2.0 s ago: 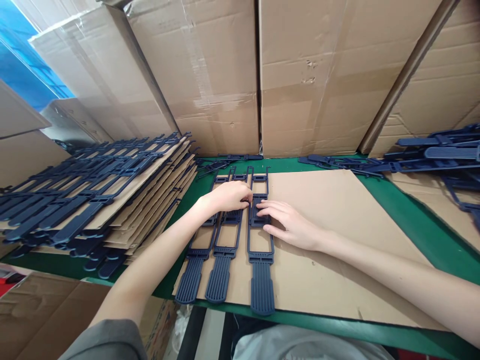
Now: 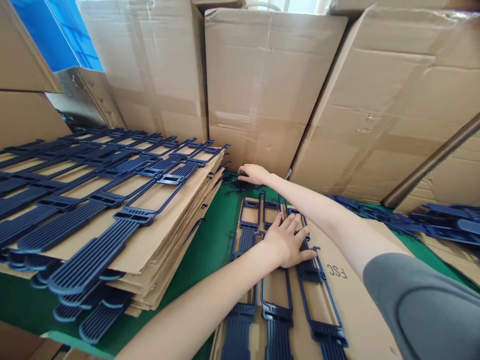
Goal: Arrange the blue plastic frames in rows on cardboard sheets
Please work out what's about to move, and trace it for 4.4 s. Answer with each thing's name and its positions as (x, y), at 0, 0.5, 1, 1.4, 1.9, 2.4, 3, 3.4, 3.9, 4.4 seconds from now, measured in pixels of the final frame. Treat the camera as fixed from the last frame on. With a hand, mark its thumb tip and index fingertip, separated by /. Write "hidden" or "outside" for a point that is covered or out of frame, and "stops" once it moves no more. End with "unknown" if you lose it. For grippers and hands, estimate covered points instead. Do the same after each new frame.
short blue plastic frame: hidden hidden hidden (254, 180) (265, 182) (283, 168) (361, 251) outside outside (364, 245)
left hand: (320, 255)/(309, 227) (319, 254)/(309, 227) (319, 253)/(309, 227) (318, 253)/(308, 226) (318, 253)/(309, 226) (317, 251)/(310, 225) (317, 249)/(310, 225) (316, 248)/(309, 224) (311, 240)/(306, 218) (310, 240)/(306, 218)
right hand: (239, 178)/(240, 175) (274, 186)/(270, 183) (251, 189)/(248, 177) (251, 187)/(251, 176) (266, 190)/(263, 179) (286, 183)/(285, 168) (371, 255)/(347, 240) outside outside/(360, 351) (353, 223)/(342, 218)

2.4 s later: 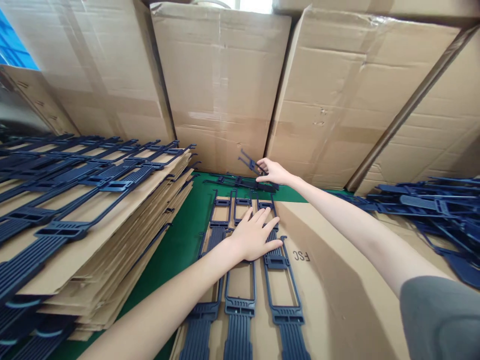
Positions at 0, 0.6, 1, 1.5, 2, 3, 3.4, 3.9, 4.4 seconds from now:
short blue plastic frame: (253, 166) (318, 237) outside (340, 341) (319, 232) (305, 222) (304, 199) (309, 185) (305, 190)
left hand: (283, 243)/(278, 219) (283, 241)/(278, 219) (282, 240)/(278, 218) (278, 233)/(275, 212) (277, 233)/(275, 212) (276, 232)/(275, 211) (275, 231)/(274, 211) (274, 231)/(274, 212) (270, 229)/(273, 210)
right hand: (257, 181)/(256, 166) (327, 239)/(305, 229) outside outside/(316, 330) (309, 212)/(300, 209) (306, 210)/(300, 213) (312, 203)/(310, 204) (316, 195)/(313, 196) (312, 191)/(308, 197)

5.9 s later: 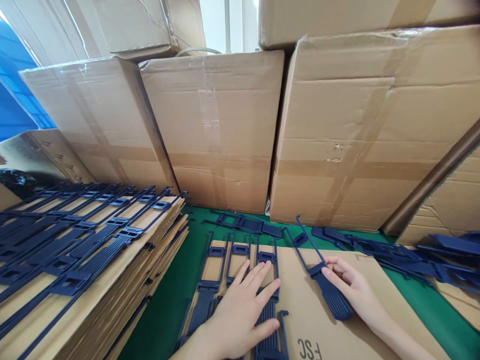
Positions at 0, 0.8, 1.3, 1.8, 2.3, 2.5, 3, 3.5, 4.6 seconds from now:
short blue plastic frame: (315, 267) (317, 273) (318, 281) (324, 290) (317, 292) (315, 294) stops
left hand: (276, 328)/(283, 285) (278, 320)/(285, 284) (281, 318)/(284, 281) (284, 320)/(286, 283) (284, 322)/(286, 283) unknown
right hand: (325, 268)/(321, 265) (325, 272)/(319, 269) (325, 278)/(321, 272) (333, 287)/(327, 270) (322, 293)/(315, 290) (322, 296)/(315, 293) (322, 297)/(315, 294) (321, 296)/(315, 293) (320, 299)/(317, 296)

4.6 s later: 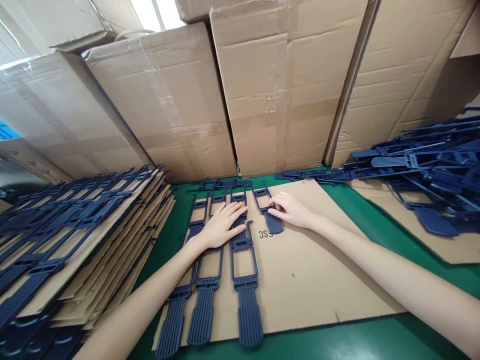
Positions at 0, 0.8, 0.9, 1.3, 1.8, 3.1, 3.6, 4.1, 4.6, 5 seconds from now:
long blue plastic frame: hidden hidden hidden hidden (321, 177) (329, 173) (334, 161) (314, 199) (318, 210) (299, 215)
right hand: (269, 210)/(269, 210) (269, 215)/(265, 214) (269, 214)/(266, 214) (270, 213)/(266, 213) (270, 213)/(266, 214) (309, 177)/(308, 169) (333, 160)/(327, 154) (302, 181)/(298, 179) (312, 202)/(310, 200) (288, 206)/(301, 206)

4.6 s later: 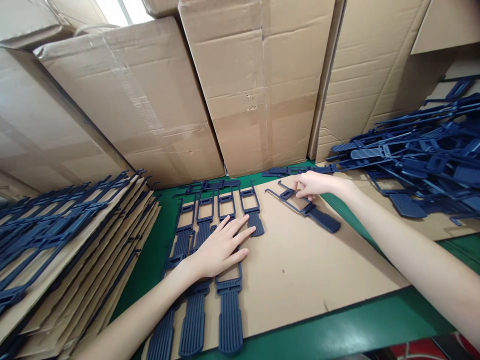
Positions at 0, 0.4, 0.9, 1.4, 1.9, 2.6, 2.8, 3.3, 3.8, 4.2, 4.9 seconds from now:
long blue plastic frame: (304, 205) (286, 212) (289, 217) (296, 216) (275, 238) (254, 278) (254, 276) (255, 278) (253, 263) (267, 270) (265, 270)
left hand: (247, 251)/(256, 230) (248, 251)/(256, 230) (248, 251)/(256, 230) (250, 253)/(253, 227) (240, 239)/(252, 226) (249, 243)/(240, 259) (248, 242)/(243, 257) (250, 244)/(248, 255) (239, 237)/(242, 239) (235, 237)/(241, 232) (237, 236)/(242, 234)
right hand: (298, 198)/(297, 196) (275, 204)/(288, 203) (283, 209)/(296, 206) (284, 209)/(295, 207) (275, 230)/(274, 228) (266, 229)/(271, 232) (267, 236)/(268, 235) (260, 246)/(263, 240) (262, 236)/(268, 229) (261, 240)/(265, 238) (255, 240)/(253, 242)

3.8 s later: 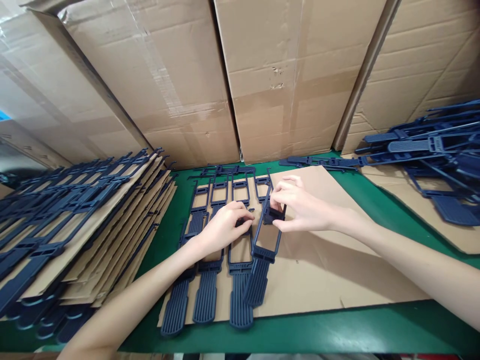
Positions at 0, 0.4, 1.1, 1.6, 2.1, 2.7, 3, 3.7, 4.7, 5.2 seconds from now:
long blue plastic frame: (265, 248) (277, 257) (275, 256) stops
left hand: (252, 221)/(255, 224) (248, 221)/(254, 217) (250, 221)/(255, 219) (259, 234)/(265, 213) stops
right hand: (277, 222)/(284, 216) (275, 227)/(278, 226) (269, 226)/(266, 228) (271, 211)/(266, 212) (271, 210)/(267, 212) (284, 181)/(280, 182) (335, 165)/(331, 158) (338, 165)/(334, 163) (339, 168)/(331, 169) (333, 167)/(324, 166)

